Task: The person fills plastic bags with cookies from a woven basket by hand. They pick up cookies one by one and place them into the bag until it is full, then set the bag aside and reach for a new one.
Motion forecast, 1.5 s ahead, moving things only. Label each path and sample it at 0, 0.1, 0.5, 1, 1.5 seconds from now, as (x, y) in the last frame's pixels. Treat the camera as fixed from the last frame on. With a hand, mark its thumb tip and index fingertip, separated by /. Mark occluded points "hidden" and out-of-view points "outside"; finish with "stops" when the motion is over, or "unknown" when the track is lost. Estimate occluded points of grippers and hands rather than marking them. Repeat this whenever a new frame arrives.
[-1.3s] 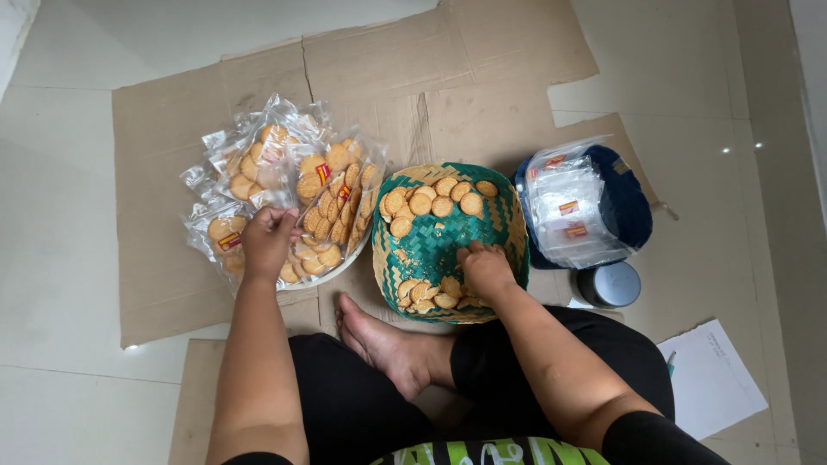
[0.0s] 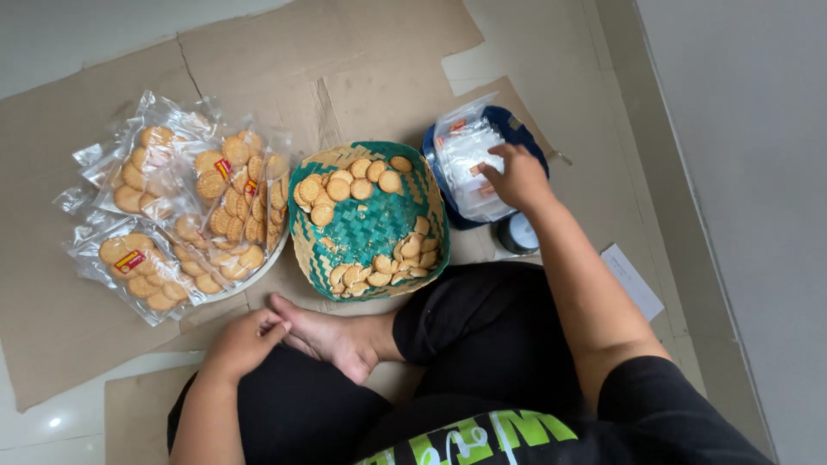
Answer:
empty clear plastic bag with red and yellow label: (473, 172) (473, 172) (472, 167) (258, 294) (205, 406)
left hand: (283, 328)/(278, 329) (283, 337)/(279, 336) (284, 341)/(277, 345) (317, 305)/(326, 263) (258, 314)/(277, 265)
right hand: (481, 172)/(494, 156) (473, 190)/(493, 165) (481, 198)/(486, 182) (386, 314)/(368, 309) (440, 365)/(434, 327)

